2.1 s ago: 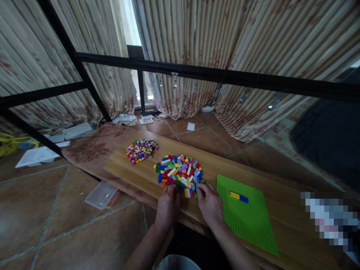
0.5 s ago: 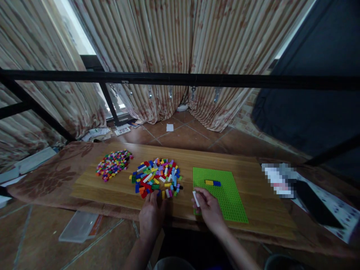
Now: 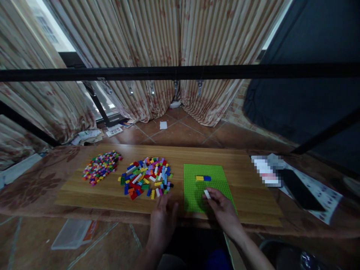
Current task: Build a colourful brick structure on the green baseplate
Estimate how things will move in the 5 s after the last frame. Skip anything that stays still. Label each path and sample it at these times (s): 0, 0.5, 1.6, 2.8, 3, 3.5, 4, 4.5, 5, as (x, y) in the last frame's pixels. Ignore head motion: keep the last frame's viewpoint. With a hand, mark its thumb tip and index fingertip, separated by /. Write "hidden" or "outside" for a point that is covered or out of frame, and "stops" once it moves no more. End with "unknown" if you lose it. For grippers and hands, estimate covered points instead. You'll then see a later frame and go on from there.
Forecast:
long white brick: (207, 194) (202, 196) (149, 190) (200, 186) (200, 186) (201, 187) (199, 185) stops
left hand: (173, 203)/(173, 195) (189, 204)/(191, 195) (147, 193)/(150, 190) (197, 193)/(201, 188) (198, 191)/(201, 188) (196, 189)/(198, 184) (198, 191)/(202, 185) (197, 188)/(200, 184) (197, 187)/(200, 184)
right hand: (207, 196)/(205, 190) (204, 198)/(200, 198) (164, 176)/(164, 173) (205, 192)/(204, 184) (206, 192)/(203, 185) (210, 190)/(205, 184) (205, 190)/(199, 186) (204, 185)/(200, 184) (202, 183)/(200, 184)

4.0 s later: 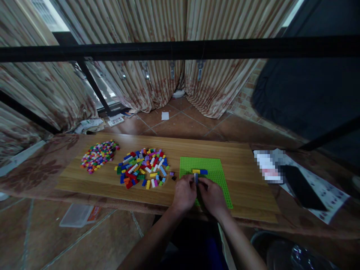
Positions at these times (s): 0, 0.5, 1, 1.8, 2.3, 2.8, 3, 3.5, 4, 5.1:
left hand: (193, 183)/(197, 178) (193, 180)/(196, 177) (192, 179)/(196, 177) (191, 178)/(195, 180) (192, 179)/(197, 179) (192, 179)/(195, 179) (191, 178)/(195, 180) (188, 178)/(192, 179) (205, 191)/(197, 172) (199, 199)/(195, 178)
right hand: (200, 183)/(195, 179) (200, 178)/(196, 177) (198, 176)/(196, 177) (197, 176)/(195, 178) (198, 176)/(196, 178) (198, 176)/(195, 178) (198, 176)/(195, 178) (207, 173)/(203, 177) (210, 180)/(205, 170) (220, 191)/(219, 182)

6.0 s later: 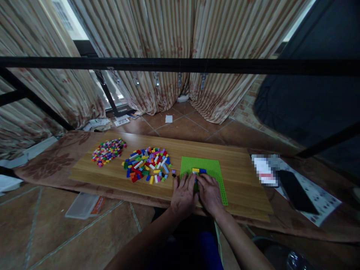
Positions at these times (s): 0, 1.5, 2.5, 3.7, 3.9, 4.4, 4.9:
left hand: (196, 194)/(196, 176) (191, 190)/(193, 173) (199, 198)/(200, 184) (201, 193)/(198, 175) (182, 209)/(183, 191) (136, 205)/(138, 191) (134, 195)/(136, 182)
right hand: (200, 182)/(195, 177) (199, 187)/(191, 176) (209, 181)/(204, 171) (200, 172)/(198, 167) (180, 175)/(177, 172) (142, 176)/(141, 173) (142, 172)/(141, 172)

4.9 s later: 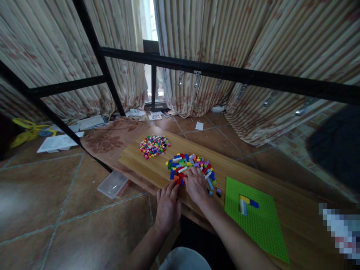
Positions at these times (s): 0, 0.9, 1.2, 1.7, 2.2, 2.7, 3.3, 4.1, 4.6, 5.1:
small grey brick: hidden hidden hidden (193, 160) (218, 192) (230, 209) (262, 221) (270, 227) (270, 213) (263, 205)
yellow brick: hidden hidden hidden hidden (213, 196) (222, 203) (236, 216) (241, 224) (238, 219) (237, 218)
left hand: (177, 199)/(181, 185) (187, 198)/(189, 185) (188, 197)/(189, 186) (186, 196)/(188, 186) (217, 198)/(216, 194) (224, 217)/(226, 214) (239, 217)/(231, 212) (244, 224)/(239, 224) (241, 218)/(236, 218) (239, 218)/(236, 217)
right hand: (186, 177)/(184, 176) (204, 179)/(201, 178) (197, 169)/(197, 167) (194, 163)/(193, 159) (220, 198)/(217, 190) (230, 212)/(224, 207) (267, 227)/(255, 216) (274, 232)/(270, 224) (276, 219)/(269, 212) (265, 209)/(262, 204)

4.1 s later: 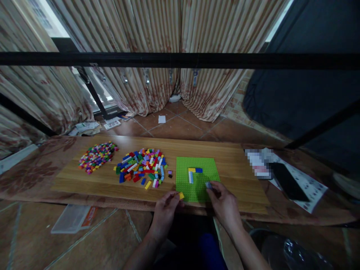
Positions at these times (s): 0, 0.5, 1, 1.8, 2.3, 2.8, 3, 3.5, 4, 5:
small grey brick: (208, 185) (210, 174) (205, 170) (205, 173) (205, 173) (204, 173) (205, 173) (206, 173) (169, 180) hidden
yellow brick: (181, 196) (181, 192) (182, 192) (181, 192) (180, 193) (179, 193) (179, 193) (178, 193) (154, 191) (150, 188)
left hand: (181, 194)/(182, 196) (181, 191)/(182, 192) (181, 191)/(182, 191) (181, 191)/(182, 192) (181, 191)/(181, 192) (180, 192)/(181, 193) (179, 192)/(180, 194) (178, 192)/(178, 193) (156, 191)/(158, 188) (147, 193)/(146, 183)
right hand: (209, 188)/(209, 183) (213, 177)/(210, 173) (206, 173)/(206, 169) (205, 176)/(204, 171) (205, 177)/(204, 172) (206, 176)/(204, 171) (206, 177)/(204, 170) (207, 177)/(205, 172) (171, 184)/(168, 178) (151, 167)/(150, 168)

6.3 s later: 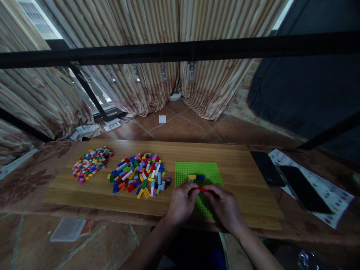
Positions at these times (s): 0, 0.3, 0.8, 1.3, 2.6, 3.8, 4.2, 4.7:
yellow brick: (146, 193) (146, 193) (146, 193) (146, 193) (146, 193) (146, 193) (145, 194) (171, 220)
long red brick: (202, 191) (198, 181) stops
left hand: (197, 190)/(200, 190) (185, 179)/(185, 174) (191, 178)/(188, 173) (191, 178)/(188, 174) (184, 193)/(183, 180) (153, 226)/(155, 208) (134, 223)/(136, 207) (163, 225)/(164, 210)
right hand: (206, 192)/(202, 190) (204, 182)/(200, 181) (206, 182)/(203, 178) (204, 178)/(204, 177) (211, 185)/(205, 176) (166, 203)/(163, 195) (143, 196)/(144, 195) (171, 220)/(167, 218)

